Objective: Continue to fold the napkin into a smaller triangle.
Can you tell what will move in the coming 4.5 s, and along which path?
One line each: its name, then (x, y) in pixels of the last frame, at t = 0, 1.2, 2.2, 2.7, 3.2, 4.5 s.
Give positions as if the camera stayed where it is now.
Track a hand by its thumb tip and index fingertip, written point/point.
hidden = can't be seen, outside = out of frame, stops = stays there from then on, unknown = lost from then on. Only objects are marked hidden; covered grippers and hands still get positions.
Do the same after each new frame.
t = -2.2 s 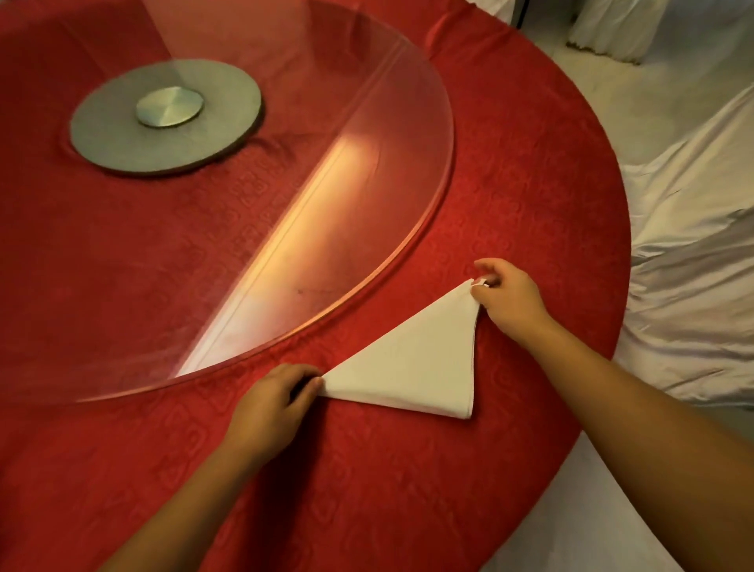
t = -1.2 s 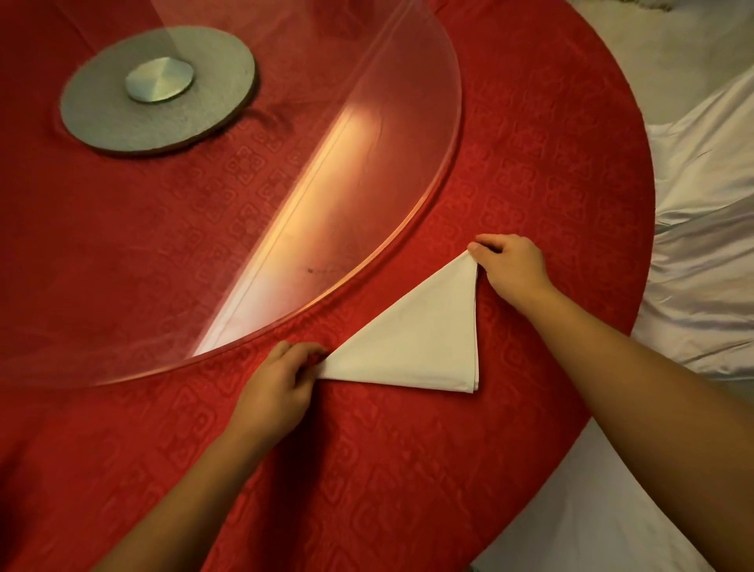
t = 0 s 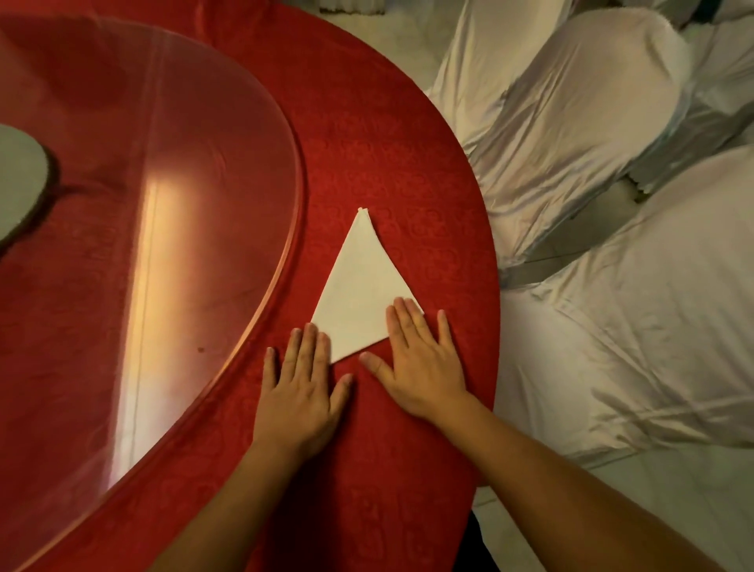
white cloth napkin: (362, 297) (363, 301) (368, 251) (368, 253) (374, 260) (378, 268)
left hand: (346, 373)/(319, 326) (298, 359)/(294, 369) (298, 326)/(308, 316) (333, 225)/(338, 226) (372, 212)/(371, 222) (356, 206)/(347, 213)
right hand: (364, 351)/(392, 301) (381, 342)/(379, 301) (333, 295)/(324, 281) (369, 259)/(369, 287) (407, 297)/(407, 255) (411, 331)/(414, 297)

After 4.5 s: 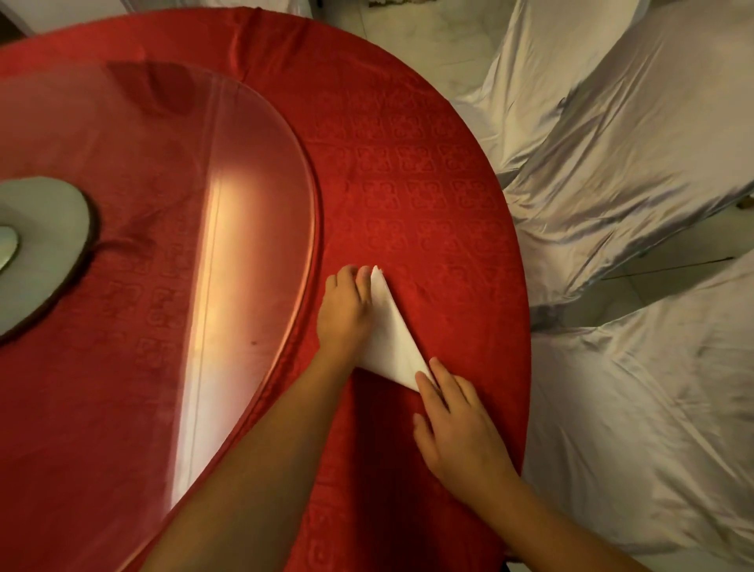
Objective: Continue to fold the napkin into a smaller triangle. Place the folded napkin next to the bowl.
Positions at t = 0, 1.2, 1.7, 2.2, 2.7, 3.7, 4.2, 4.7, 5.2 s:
white cloth napkin: (388, 342) (388, 339) (392, 341) (382, 341) (377, 342) (379, 341) (380, 362) (387, 395) (384, 392)
left hand: (365, 272)/(360, 273) (402, 351)/(385, 284) (403, 353)/(379, 281) (383, 286)/(370, 263) (374, 288)/(370, 276) (373, 300)/(368, 277) (328, 339)/(330, 327) (355, 405)/(330, 375) (403, 409)/(331, 383)
right hand: (419, 422)/(425, 378) (386, 445)/(415, 382) (392, 449)/(418, 385) (430, 387)/(443, 371) (431, 386)/(434, 384) (436, 383)/(436, 387) (441, 337)/(438, 335) (389, 343)/(383, 321) (386, 367)/(395, 313)

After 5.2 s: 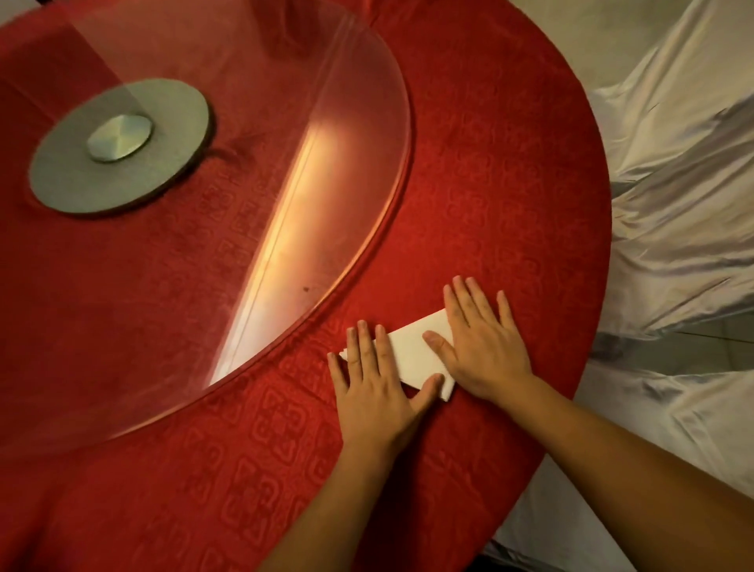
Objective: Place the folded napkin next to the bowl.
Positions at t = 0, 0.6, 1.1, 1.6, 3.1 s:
white cloth napkin: (421, 353) (431, 345) (426, 354) (402, 363) outside
left hand: (435, 374)/(375, 328) (374, 351)/(361, 338) (374, 375)/(362, 366) (373, 402)/(364, 400) outside
right hand: (430, 330)/(454, 284) (479, 295)/(489, 295) (436, 301)/(440, 297) (395, 295)/(391, 285) (68, 544)/(77, 531)

